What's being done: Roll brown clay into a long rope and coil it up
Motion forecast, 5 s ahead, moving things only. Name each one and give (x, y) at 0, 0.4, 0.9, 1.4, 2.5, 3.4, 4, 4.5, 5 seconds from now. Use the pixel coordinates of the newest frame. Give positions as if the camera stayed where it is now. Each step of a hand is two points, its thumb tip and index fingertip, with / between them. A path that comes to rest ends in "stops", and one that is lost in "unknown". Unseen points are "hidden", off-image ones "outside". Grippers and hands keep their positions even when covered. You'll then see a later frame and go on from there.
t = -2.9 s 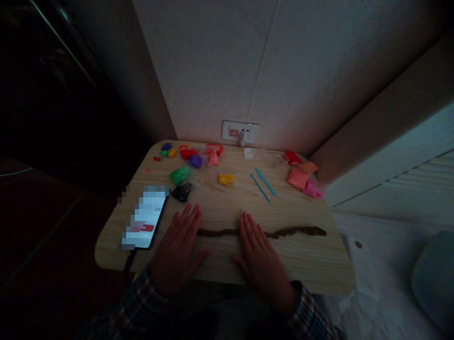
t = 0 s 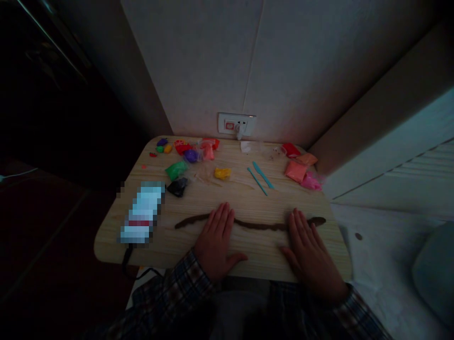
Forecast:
brown clay rope: (252, 226) (246, 210) (249, 230) (254, 235) (249, 238) (240, 215) (244, 219) (243, 215) (242, 208)
left hand: (248, 259)/(234, 213) (250, 239)/(237, 199) (245, 255)/(235, 211) (260, 272)/(252, 223) (268, 300)/(258, 238) (299, 270)/(282, 213) (299, 287)/(289, 233) (304, 274)/(290, 223) unknown
right hand: (282, 245)/(290, 216) (275, 223)/(280, 199) (284, 247)/(286, 219) (273, 252)/(277, 221) (259, 261)/(264, 229) (307, 225)/(312, 198) (318, 251)/(325, 224) (312, 248)/(318, 218) (306, 232)/(309, 204)

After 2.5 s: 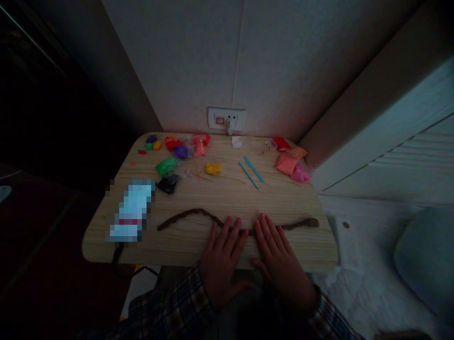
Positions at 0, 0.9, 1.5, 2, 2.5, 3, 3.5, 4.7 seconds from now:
brown clay rope: (240, 231) (231, 210) (236, 213) (235, 210) (234, 203) (233, 199) (250, 204) (237, 202)
left hand: (258, 289)/(249, 231) (287, 259)/(271, 205) (288, 275)/(278, 225) (292, 262)/(279, 215) unknown
right hand: (250, 253)/(254, 222) (295, 216)/(299, 190) (306, 241)/(312, 214) (301, 238)/(305, 209) (295, 223)/(297, 196) (289, 206)/(287, 183) (305, 209)/(301, 192) (282, 204)/(277, 185)

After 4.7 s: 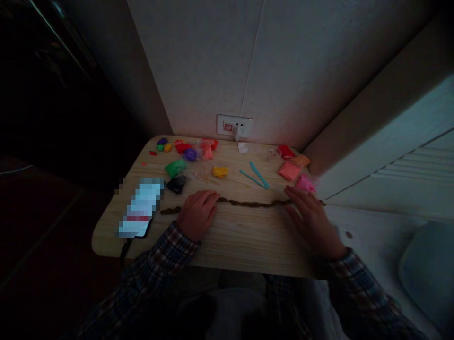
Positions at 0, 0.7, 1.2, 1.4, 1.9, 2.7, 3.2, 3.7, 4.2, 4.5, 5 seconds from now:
brown clay rope: (243, 204) (237, 206) (240, 204) (241, 204) (238, 206) (250, 196) (242, 194) (253, 213) (248, 208) (244, 205) (246, 216)
left hand: (215, 206)/(221, 196) (194, 230)/(189, 202) (211, 224)/(192, 198) (209, 232)/(192, 203) (197, 218)/(189, 194) (199, 218)/(208, 219) (203, 229)/(210, 230) (210, 231)/(214, 229) (216, 229)/(220, 228) (219, 231)/(223, 227) (223, 232)/(225, 230)
right hand: (287, 208)/(283, 190) (241, 225)/(246, 199) (248, 213)/(251, 185) (252, 213)/(255, 186) (248, 216)/(244, 202) (265, 205)/(264, 190) (240, 215)/(227, 203) (212, 218)/(210, 213) (220, 232)/(222, 228) (223, 230)/(224, 233) (226, 236)/(225, 241)

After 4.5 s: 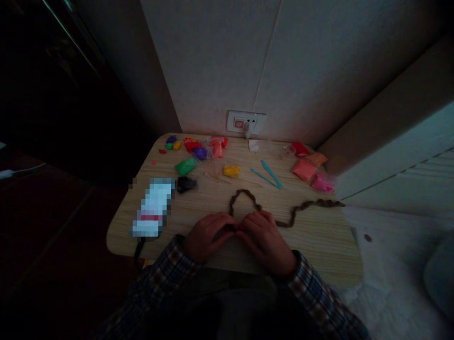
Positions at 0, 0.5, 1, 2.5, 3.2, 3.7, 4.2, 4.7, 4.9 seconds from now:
brown clay rope: (260, 208) (261, 219) (259, 213) (259, 209) (258, 214) (259, 216) (261, 213) (276, 225) (277, 226)
left hand: (233, 235)/(237, 230) (238, 236)/(239, 234) (239, 236)/(241, 229) (236, 229)/(237, 229) (237, 228)/(237, 228) (238, 233)/(237, 233) (236, 232)/(238, 224) (223, 235)/(229, 229) (222, 233)/(226, 229)
right hand: (237, 233)/(238, 237) (240, 240)/(239, 244) (241, 233)/(239, 240) (239, 233)/(237, 236) (241, 235)/(238, 238) (240, 238)/(240, 238) (244, 232)/(241, 225) (231, 218)/(230, 217) (232, 217)/(232, 218)

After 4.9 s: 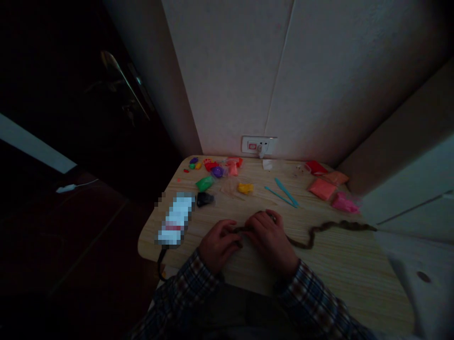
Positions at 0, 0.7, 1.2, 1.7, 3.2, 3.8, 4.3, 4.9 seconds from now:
brown clay rope: (291, 241) (270, 215) (280, 200) (293, 224) (279, 213) stops
left hand: (236, 243)/(240, 240) (231, 237)/(236, 236) (236, 234)/(237, 231) (239, 236)/(244, 235) (237, 230)/(238, 223) (241, 229)/(239, 219) (241, 228)/(239, 219) (239, 221)/(233, 220)
right hand: (246, 228)/(246, 230) (269, 224)/(269, 214) (281, 200)/(282, 198) (257, 218)/(247, 208) (246, 222)/(245, 224) (243, 220)/(240, 222) (243, 220)/(237, 219) (246, 223)/(238, 220)

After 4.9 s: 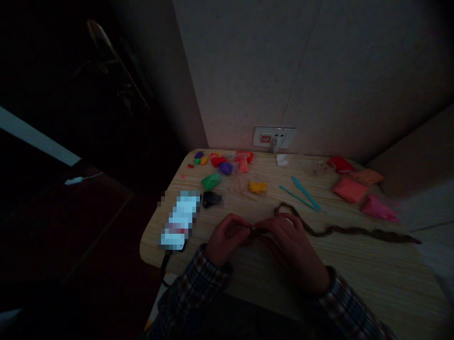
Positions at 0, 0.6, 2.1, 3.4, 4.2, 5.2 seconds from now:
brown clay rope: (303, 223) (297, 219) (302, 221) (291, 178) stops
left hand: (254, 232)/(246, 228) (252, 234)/(248, 226) (251, 228)/(251, 225) (261, 233)/(261, 232) (267, 252)/(268, 239) (270, 255)/(263, 244)
right hand: (263, 233)/(252, 229) (261, 239)/(251, 236) (328, 228)/(327, 218) (305, 226)/(296, 209) (285, 233)/(276, 209) (290, 237)/(280, 229)

